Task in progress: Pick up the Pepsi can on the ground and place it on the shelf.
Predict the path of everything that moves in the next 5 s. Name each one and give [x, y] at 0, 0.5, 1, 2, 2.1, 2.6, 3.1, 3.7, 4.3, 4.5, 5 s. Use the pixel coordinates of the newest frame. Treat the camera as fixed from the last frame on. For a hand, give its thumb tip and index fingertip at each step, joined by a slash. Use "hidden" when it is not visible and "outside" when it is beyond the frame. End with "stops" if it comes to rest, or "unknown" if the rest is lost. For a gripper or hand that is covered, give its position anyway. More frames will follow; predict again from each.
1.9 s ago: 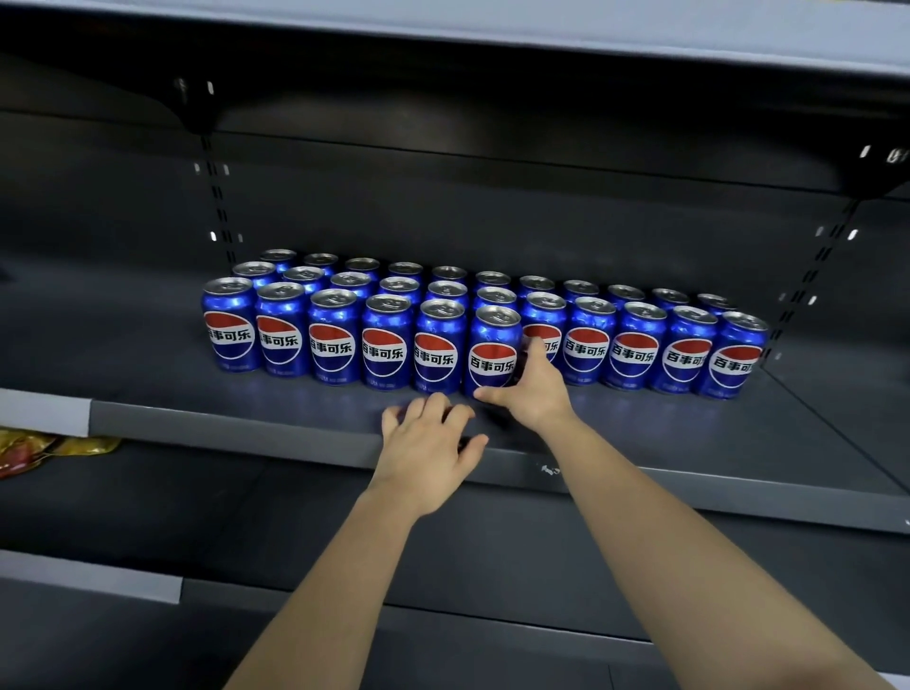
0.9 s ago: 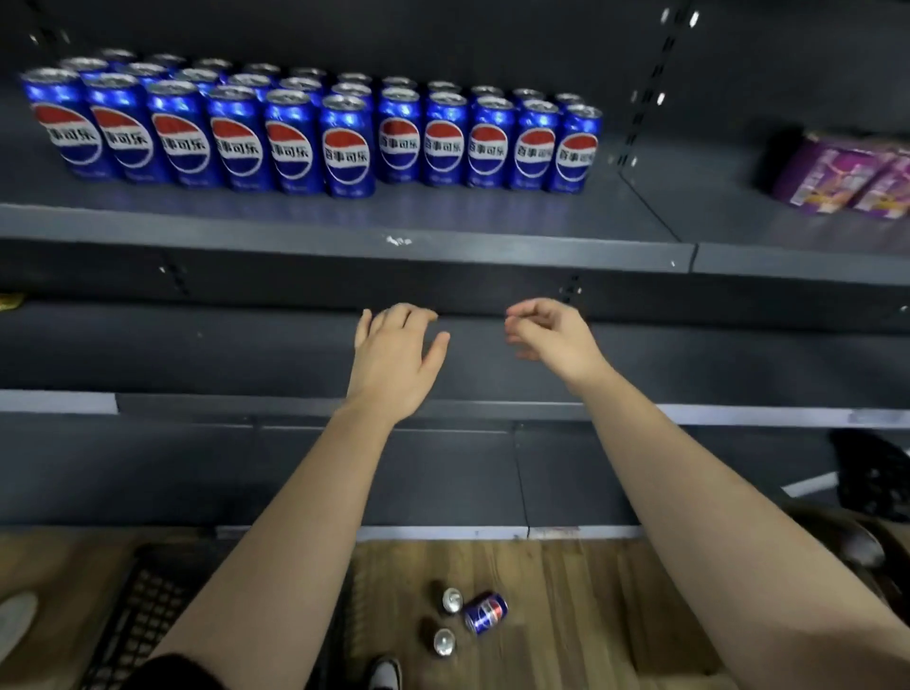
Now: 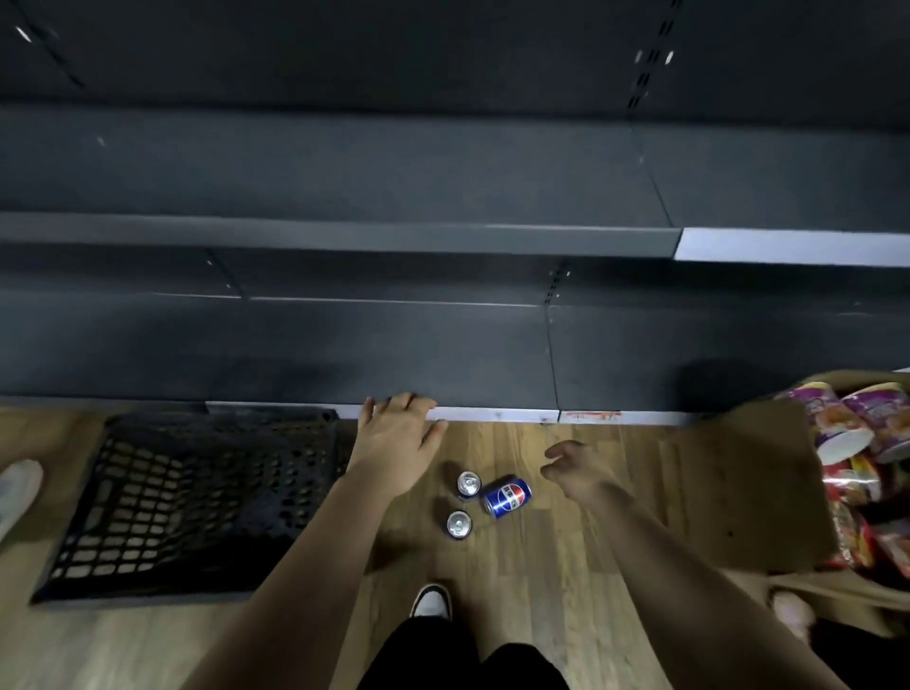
blue Pepsi can: [506, 497] [506, 497] [500, 500] [525, 496] [536, 481] [641, 342] outside outside outside outside outside
left hand: [441, 419]/[433, 402] [442, 449]/[437, 434] [435, 472]/[432, 459] [469, 451]/[462, 437] [480, 437]/[472, 423] [559, 331]/[534, 281] [630, 256]/[555, 67] outside outside outside outside
right hand: [542, 471]/[543, 458] [524, 497]/[529, 494] [514, 510]/[513, 476] [533, 527]/[539, 494] [543, 515]/[550, 480] [651, 412]/[641, 338] [713, 190]/outside outside outside outside outside

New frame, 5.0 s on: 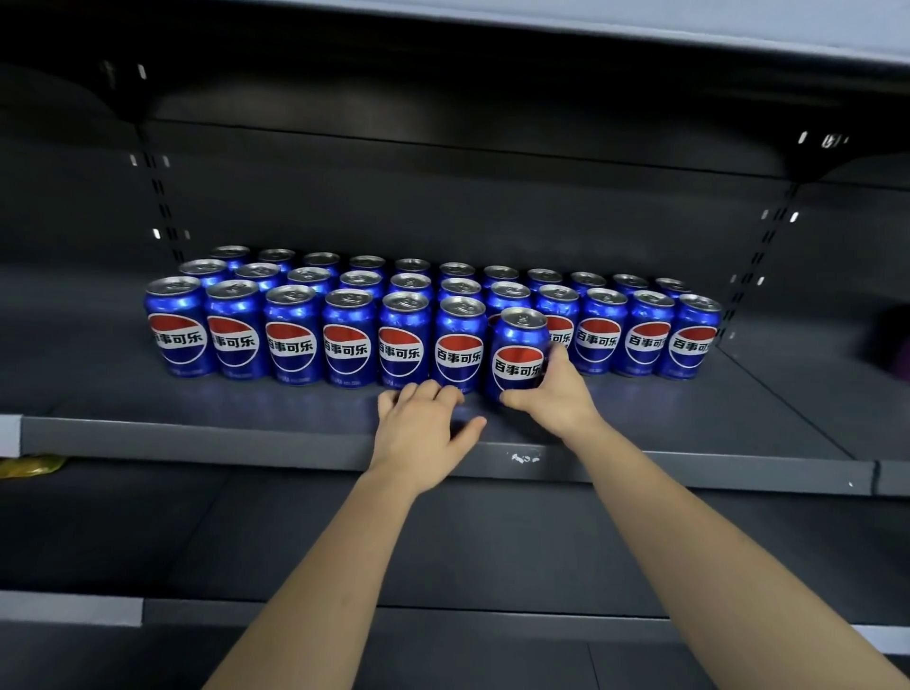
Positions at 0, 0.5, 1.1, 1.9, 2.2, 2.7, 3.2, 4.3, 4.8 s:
left hand: [481, 414]/[461, 397] [479, 413]/[460, 396] [481, 442]/[461, 409] outside outside outside outside outside outside
right hand: [498, 400]/[528, 353] [498, 389]/[531, 347] [545, 388]/[563, 366] outside outside outside outside outside outside

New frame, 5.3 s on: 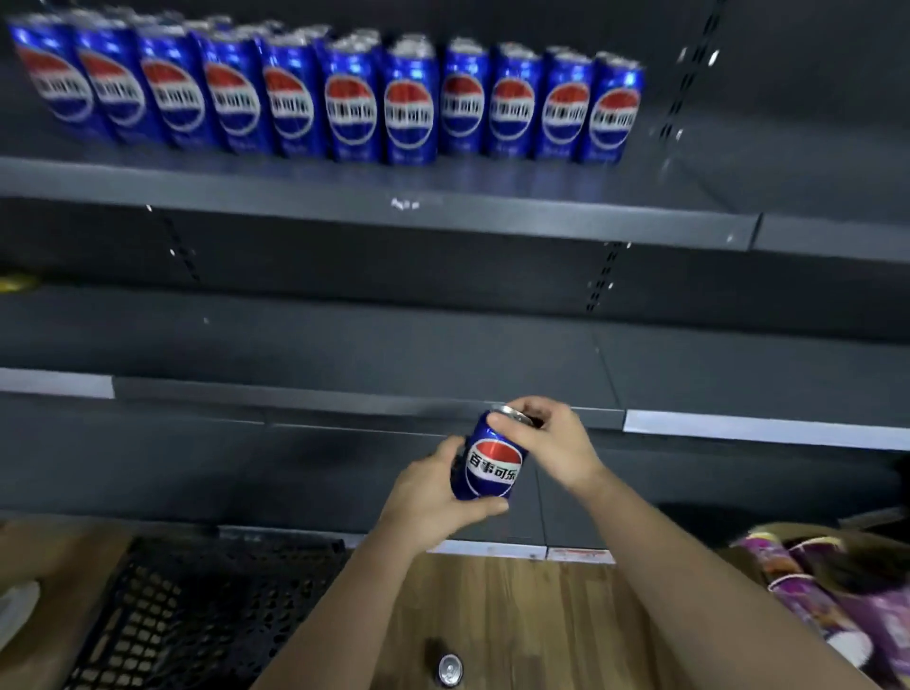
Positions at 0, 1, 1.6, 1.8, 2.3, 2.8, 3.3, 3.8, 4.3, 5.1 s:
blue Pepsi can: [493, 457] [492, 137] [480, 134] [477, 132] [468, 126] stops
left hand: [511, 511]/[484, 450] [443, 202]/[425, 157] [404, 180]/[392, 171] [414, 184]/[394, 174] [414, 185]/[395, 174] [413, 187]/[394, 174] [399, 189]/[378, 158] [416, 339]/[403, 307] [423, 541]/[412, 506] [413, 610]/[413, 587]
right hand: [487, 421]/[498, 424] [468, 152]/[503, 116] [457, 171]/[499, 108] [457, 175]/[502, 112] [449, 163]/[491, 127] [451, 162]/[491, 137] [472, 156]/[489, 126] [532, 353]/[534, 318] [509, 575]/[523, 536] [469, 673]/[467, 629]

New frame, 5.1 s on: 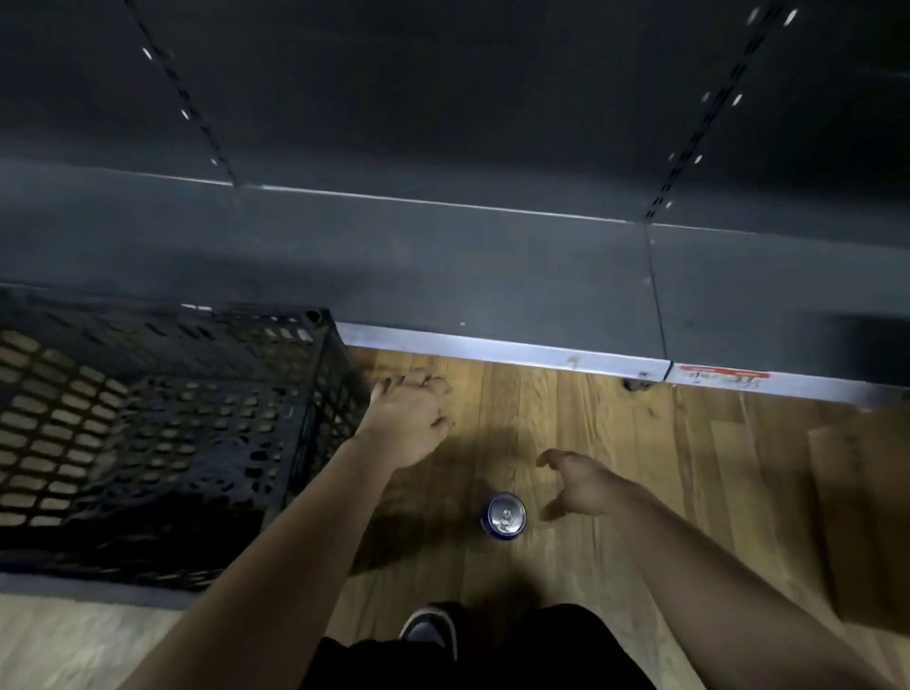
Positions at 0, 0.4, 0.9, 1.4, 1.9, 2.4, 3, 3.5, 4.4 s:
blue Pepsi can: [502, 516] [497, 520] [498, 512] [698, 204] hidden hidden hidden hidden hidden
left hand: [450, 415]/[450, 383] [448, 455]/[445, 426] [446, 455]/[444, 426] [471, 374]/[468, 338] unknown
right hand: [542, 519]/[537, 459] [519, 551]/[500, 485] [498, 537]/[502, 494] [539, 442]/[543, 415] unknown

